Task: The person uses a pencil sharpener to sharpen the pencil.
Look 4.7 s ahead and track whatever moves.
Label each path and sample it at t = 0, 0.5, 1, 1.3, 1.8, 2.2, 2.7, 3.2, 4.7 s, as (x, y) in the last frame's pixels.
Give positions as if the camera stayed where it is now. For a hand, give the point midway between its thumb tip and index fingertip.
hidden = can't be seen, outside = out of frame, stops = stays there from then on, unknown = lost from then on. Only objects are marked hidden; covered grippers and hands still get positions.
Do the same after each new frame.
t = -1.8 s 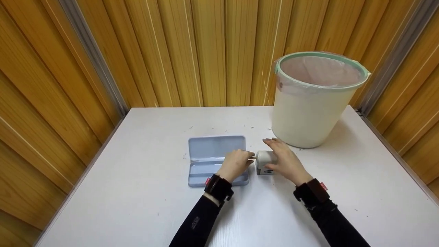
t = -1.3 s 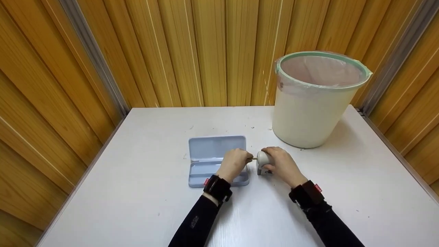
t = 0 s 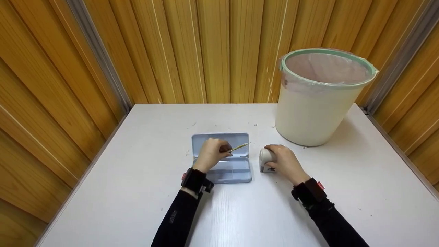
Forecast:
pencil: (235, 149) (227, 153) (225, 165) (219, 169) (206, 163) stops
light blue pencil case: (221, 158) (221, 158) (221, 158) (221, 158) (220, 158) (212, 155) (209, 153) stops
white hand-crank pencil sharpener: (270, 160) (270, 160) (270, 160) (270, 160) (270, 160) (270, 160) (270, 160) (270, 160) (263, 152)
left hand: (235, 155) (227, 159) (224, 168) (221, 167) (202, 178) (196, 174) (195, 170) (236, 160) (264, 157)
right hand: (270, 159) (269, 159) (247, 164) (246, 169) (241, 172) (233, 170) (236, 163) (265, 152) (269, 150)

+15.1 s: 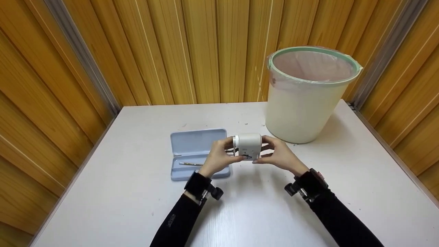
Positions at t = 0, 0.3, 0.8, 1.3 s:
white hand-crank pencil sharpener: (248, 147) (249, 148) (251, 148) (256, 155)
left hand: (249, 153) (249, 152) (249, 150) (220, 130)

